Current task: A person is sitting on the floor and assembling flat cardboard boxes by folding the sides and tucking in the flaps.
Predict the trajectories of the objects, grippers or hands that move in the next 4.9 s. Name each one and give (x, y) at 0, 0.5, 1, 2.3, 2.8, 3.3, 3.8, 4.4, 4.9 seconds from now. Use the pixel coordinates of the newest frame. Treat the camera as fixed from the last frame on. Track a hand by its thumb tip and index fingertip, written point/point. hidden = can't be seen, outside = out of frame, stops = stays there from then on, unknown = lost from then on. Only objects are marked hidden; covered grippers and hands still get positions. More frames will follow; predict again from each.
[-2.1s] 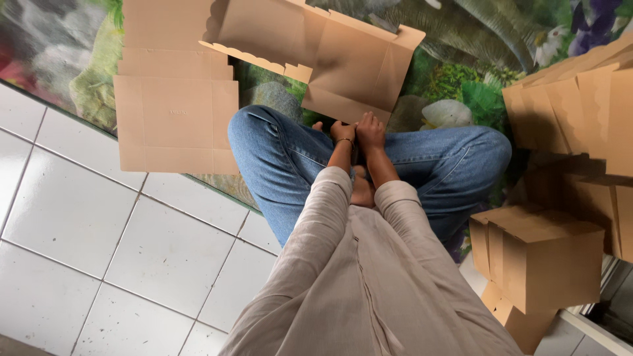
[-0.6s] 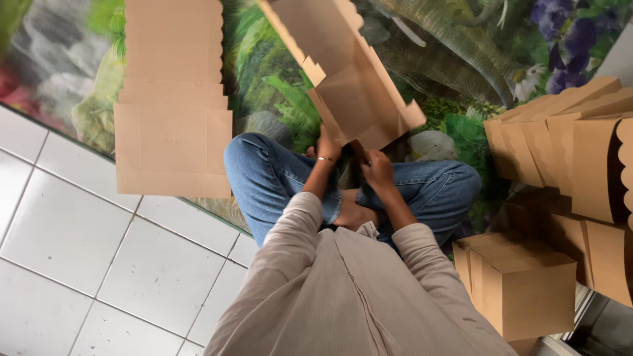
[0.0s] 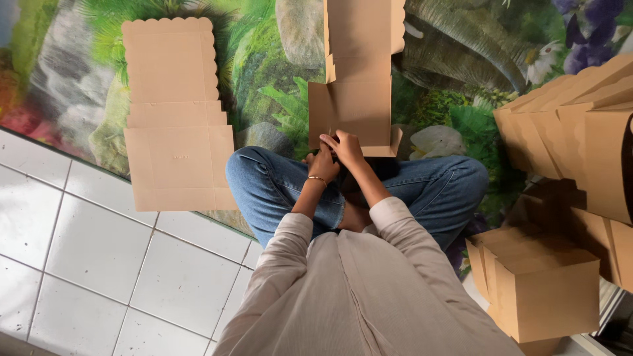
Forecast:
brown cardboard box with scalloped lid: (358, 74) (361, 78) (365, 81) (380, 74) (381, 76) (379, 76) (370, 80) (363, 86) (363, 88)
left hand: (338, 162)/(326, 144) (332, 152)/(328, 145) (316, 137)/(314, 135) (365, 147)/(363, 141) (340, 147)/(355, 134) (343, 131)/(342, 132) (356, 152)/(354, 152) (367, 151)/(359, 161) (377, 148)/(363, 154)
right hand: (322, 136)/(335, 142) (401, 126)/(393, 111) (392, 147)/(389, 131) (394, 143)/(401, 133) (390, 147)/(390, 137) (391, 151)/(385, 139) (383, 145)/(399, 141) (373, 152)/(387, 149) (368, 154)/(371, 162)

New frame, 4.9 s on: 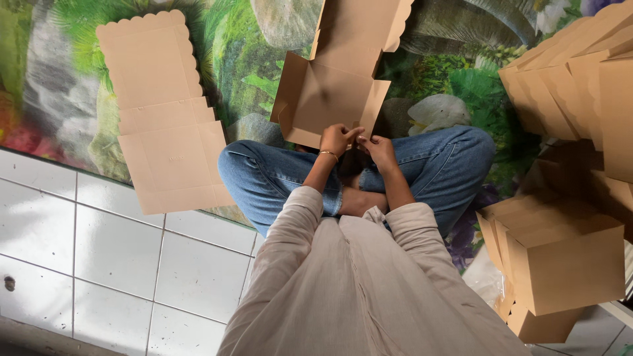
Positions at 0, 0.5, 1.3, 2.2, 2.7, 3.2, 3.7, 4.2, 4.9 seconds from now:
left hand: (364, 130)/(351, 138) (355, 139)/(354, 136) (354, 137)/(350, 137) (353, 134)/(350, 134) (351, 132)/(350, 133) (355, 137)/(353, 133) (358, 135)/(358, 133) (360, 138)/(359, 134) (367, 138)/(367, 133)
right hand: (358, 137)/(362, 145) (359, 134)/(361, 139) (357, 133)/(359, 140) (352, 131)/(354, 138) (354, 133)/(355, 139) (357, 131)/(360, 139) (362, 136)/(364, 137) (363, 137)/(366, 137) (369, 138)/(373, 136)

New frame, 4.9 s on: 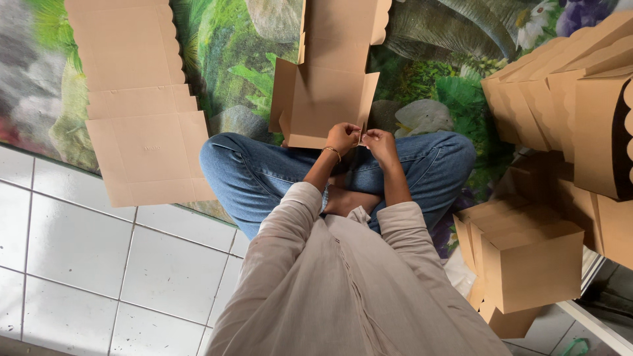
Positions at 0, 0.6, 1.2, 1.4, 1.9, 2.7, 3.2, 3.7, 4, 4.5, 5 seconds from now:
brown cardboard box with scalloped lid: (334, 67) (334, 63) (344, 63) (353, 65) (356, 67) stops
left hand: (359, 134)/(360, 129) (349, 125)/(350, 118) (301, 125)/(296, 122) (318, 132)/(313, 135) (321, 130)/(316, 131) (322, 131)/(319, 132) (324, 132)/(319, 138) (328, 134)/(323, 135) stops
right hand: (362, 134)/(365, 133) (361, 132)/(365, 136) (305, 141)/(310, 142) (323, 133)/(324, 136) (330, 137)/(332, 137) (329, 135)/(331, 133) (330, 137)/(332, 137) (332, 137)/(335, 140) (330, 132)/(332, 136) (330, 131)/(332, 139) (327, 137)/(330, 135)

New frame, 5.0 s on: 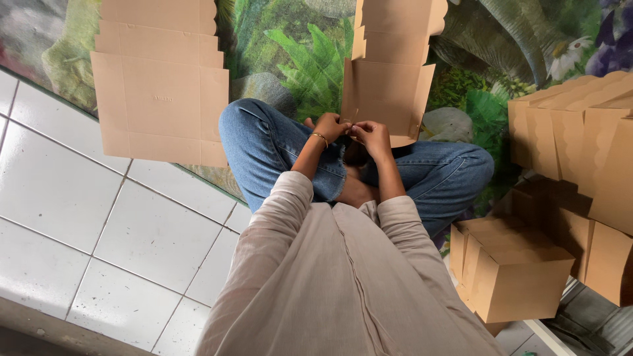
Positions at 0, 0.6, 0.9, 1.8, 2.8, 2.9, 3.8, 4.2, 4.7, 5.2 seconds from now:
left hand: (350, 126)/(343, 127) (351, 127)/(346, 125) (351, 125)/(344, 125) (352, 122)/(345, 124) (349, 123)/(344, 123) (348, 122)/(343, 122) (346, 127)/(341, 125) (342, 125)/(338, 124) (310, 84)/(306, 84) (311, 87)/(308, 88)
right hand: (351, 127)/(353, 125) (357, 126)/(354, 132) (354, 124)/(354, 128) (355, 119)/(357, 120) (347, 124)/(349, 120) (348, 123)/(348, 120) (360, 125)/(355, 119) (354, 125)/(362, 106) (329, 89)/(338, 62) (329, 91)/(335, 66)

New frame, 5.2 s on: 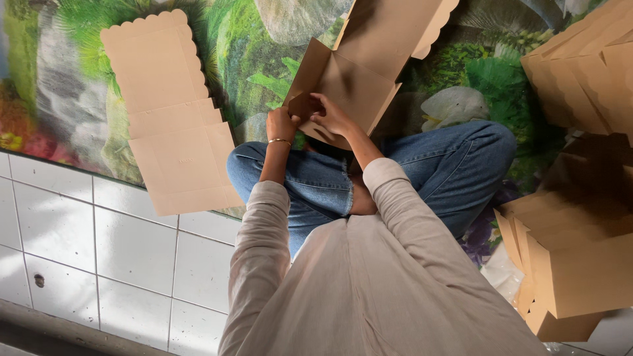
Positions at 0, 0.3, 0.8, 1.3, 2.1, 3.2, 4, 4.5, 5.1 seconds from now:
brown cardboard box with scalloped lid: (367, 61) (367, 61) (366, 62) (368, 63) (358, 73) (356, 78) (355, 74) (354, 70) (355, 75)
left hand: (292, 118)/(290, 121) (293, 115)/(291, 118) (294, 109)/(291, 110) (298, 107)/(292, 107) (330, 149)/(330, 147) (344, 144)/(340, 146) (345, 143)/(341, 145) (347, 143)/(345, 145) (344, 143)/(338, 142)
right hand: (309, 117)/(308, 92) (309, 117)/(308, 92) (311, 117)/(309, 93) (310, 118)/(308, 95) (343, 163)/(346, 151) (339, 151)/(338, 146) stops

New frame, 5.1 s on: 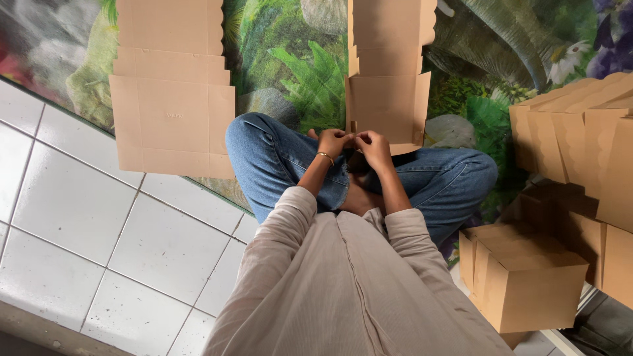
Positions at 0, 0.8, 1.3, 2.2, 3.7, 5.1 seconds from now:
left hand: (354, 136)/(347, 134) (355, 134)/(350, 133) (355, 133)/(351, 133) (351, 127)/(339, 116) (349, 62)/(347, 56) (367, 75)/(352, 60)
right hand: (356, 138)/(355, 136) (358, 137)/(358, 133) (352, 141)/(353, 137) (346, 135)/(343, 128) (412, 81)/(418, 83) (415, 70)/(413, 79)

